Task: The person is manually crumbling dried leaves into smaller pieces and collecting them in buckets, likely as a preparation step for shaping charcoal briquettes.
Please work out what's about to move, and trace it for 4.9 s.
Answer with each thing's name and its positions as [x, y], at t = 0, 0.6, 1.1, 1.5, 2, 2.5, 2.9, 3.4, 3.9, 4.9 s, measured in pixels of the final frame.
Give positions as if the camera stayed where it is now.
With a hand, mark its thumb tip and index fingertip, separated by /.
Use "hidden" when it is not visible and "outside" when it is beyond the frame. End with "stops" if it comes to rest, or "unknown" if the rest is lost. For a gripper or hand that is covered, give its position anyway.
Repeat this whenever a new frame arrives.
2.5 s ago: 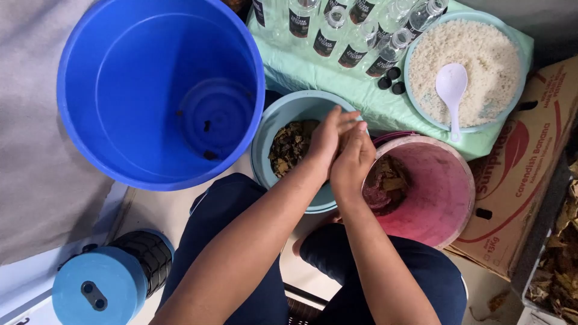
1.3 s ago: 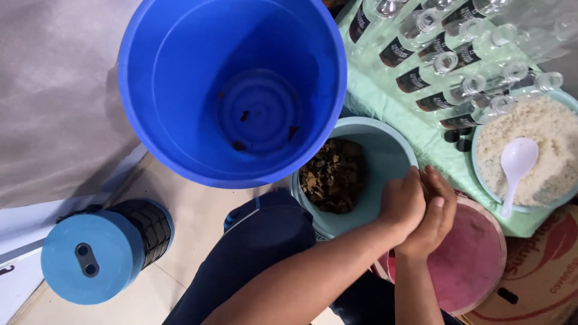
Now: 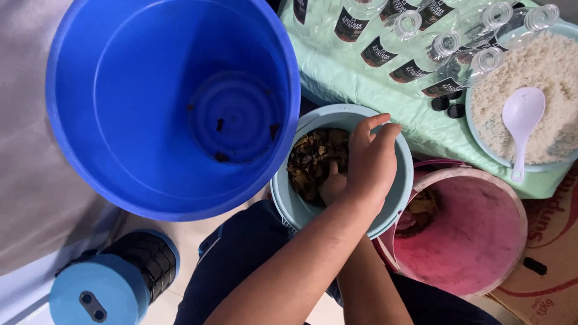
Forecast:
small bunch of dried brown leaves: hidden hidden hidden hidden hidden outside outside outside [379, 194] hidden
left hand: [397, 126]/[389, 117] [420, 152]/[412, 144] [383, 190]/[373, 209] [374, 211]/[361, 212] [389, 214]/[376, 209] [399, 214]/[387, 209] [396, 215]/[385, 208] [443, 211]/[429, 207] [367, 168]/[372, 174] [357, 195]/[339, 198]
right hand: [341, 203]/[344, 189] [322, 169]/[326, 158] [480, 245]/[483, 219] outside outside outside outside outside [398, 260]/[399, 244] outside

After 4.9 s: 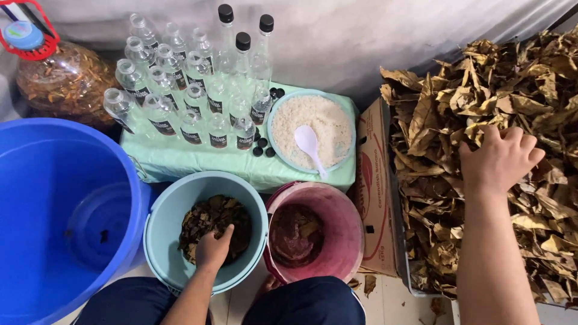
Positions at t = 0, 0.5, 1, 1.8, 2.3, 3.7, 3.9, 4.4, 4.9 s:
broad yellow-brown dried leaves: hidden [482, 153] [396, 206] [329, 217] [329, 223] [305, 208] [305, 211] [308, 207] hidden
small dried brown leaf: hidden hidden hidden [528, 242] [456, 220] hidden hidden hidden hidden
long pointed dried leaf: [423, 116] [423, 116] [423, 116] [423, 116] [423, 116] [422, 92] [422, 94] [418, 90] [298, 175]
left hand: [231, 229]/[223, 240] [275, 207]/[278, 206] [370, 214]/[393, 224] [334, 199]/[330, 204] [335, 210]/[335, 215] [314, 203]/[298, 216] [308, 207]/[296, 213] [314, 205]/[305, 214] [299, 158]/[302, 173]
right hand: [461, 143]/[491, 131] [482, 144]/[485, 141] [387, 236]/[388, 238] [516, 244]/[533, 227] [468, 223]/[457, 214] [412, 113]/[428, 131] [412, 115]/[434, 127] [427, 115]/[428, 114] [303, 198]/[306, 193]

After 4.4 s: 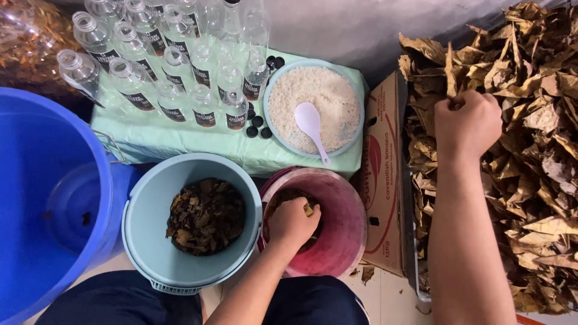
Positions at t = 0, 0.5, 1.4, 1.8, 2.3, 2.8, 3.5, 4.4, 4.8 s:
long pointed dried leaf: [451, 74] [294, 191] hidden hidden hidden hidden hidden hidden hidden
left hand: [315, 207]/[305, 217] [297, 160]/[302, 173] [166, 196]/[189, 205] [210, 202]/[212, 190] [179, 184]/[185, 181] [178, 199]/[189, 198] [201, 202]/[211, 211] [210, 211]/[209, 210] [309, 214]/[304, 199]
right hand: [455, 103]/[456, 101] [302, 207]/[305, 200] [196, 212]/[196, 201] [188, 205]/[191, 194] [202, 208]/[197, 208] [204, 204]/[200, 206] [192, 205]/[196, 191] [217, 213]/[222, 198] [364, 232]/[384, 210]

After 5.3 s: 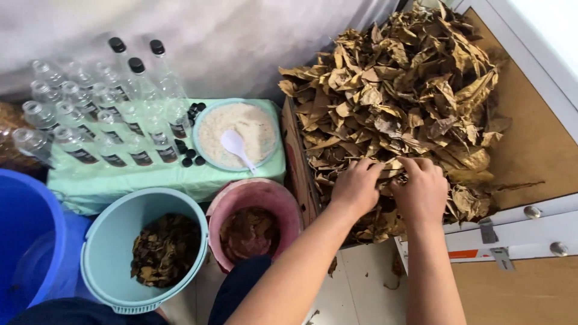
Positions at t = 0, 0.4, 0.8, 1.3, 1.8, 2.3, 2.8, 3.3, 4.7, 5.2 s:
bunch of yellowish dried leaves: [390, 169] [395, 164] [397, 161] [390, 162] [391, 158] [406, 145] [395, 157] [394, 159] [155, 211] [174, 195]
left hand: [373, 188]/[380, 167] [380, 173]/[388, 167] [380, 165]/[384, 165] [380, 169]/[388, 158] [374, 163]/[385, 153] [384, 151]/[401, 141] [375, 164]/[392, 153] [369, 163]/[392, 155] [148, 209]/[153, 196] [169, 195]/[171, 198]
right hand: [394, 184]/[400, 160] [395, 169]/[395, 160] [405, 173]/[405, 158] [397, 169]/[396, 162] [406, 164]/[406, 159] [429, 149]/[428, 141] [415, 167]/[412, 153] [410, 174]/[407, 148] [172, 210]/[171, 201] [169, 215]/[166, 211]

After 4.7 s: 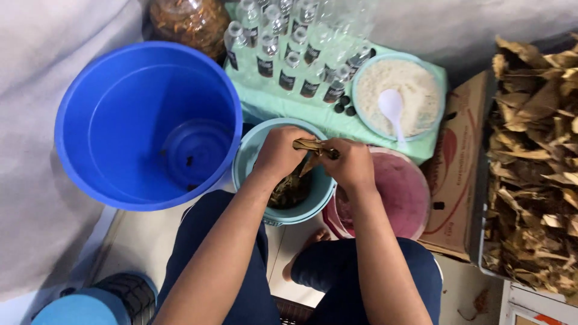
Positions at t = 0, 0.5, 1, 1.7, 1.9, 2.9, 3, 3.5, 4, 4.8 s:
bunch of yellowish dried leaves: [312, 152] [321, 143] [299, 146] [288, 138] [291, 140] [303, 161] [301, 162] [304, 163] [306, 163] [300, 148]
left hand: [306, 147]/[314, 137] [316, 140]/[308, 142] [285, 135]/[284, 145] [273, 118]/[284, 133] [279, 125]/[289, 136] [295, 149]/[310, 159] [297, 151]/[307, 160] [262, 134]/[283, 138] [292, 140]/[309, 148] [288, 127]/[291, 150]
right hand: [321, 156]/[323, 148] [310, 158]/[308, 154] [294, 156]/[291, 153] [296, 150]/[294, 147] [296, 148]/[303, 128] [314, 144]/[302, 153] [308, 153]/[308, 137] [290, 156]/[276, 151] [320, 145]/[308, 154] [310, 144]/[303, 134]

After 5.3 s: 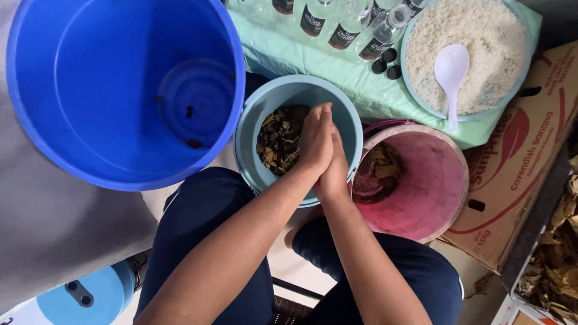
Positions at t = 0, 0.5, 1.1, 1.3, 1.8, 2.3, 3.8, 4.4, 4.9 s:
dried leaf scraps: hidden hidden hidden hidden outside outside [331, 162] hidden hidden
left hand: [325, 107]/[331, 103] [341, 124]/[345, 121] [342, 128]/[343, 126] [341, 132]/[342, 130] [334, 136]/[338, 136] [338, 136]/[339, 136] [337, 127]/[335, 143] [315, 158]/[309, 171] [330, 154]/[315, 169]
right hand: [320, 134]/[313, 116] [317, 141]/[328, 132] [500, 194]/[523, 193] [564, 236]/outside [552, 217]/outside outside [333, 183]/[332, 175] outside outside

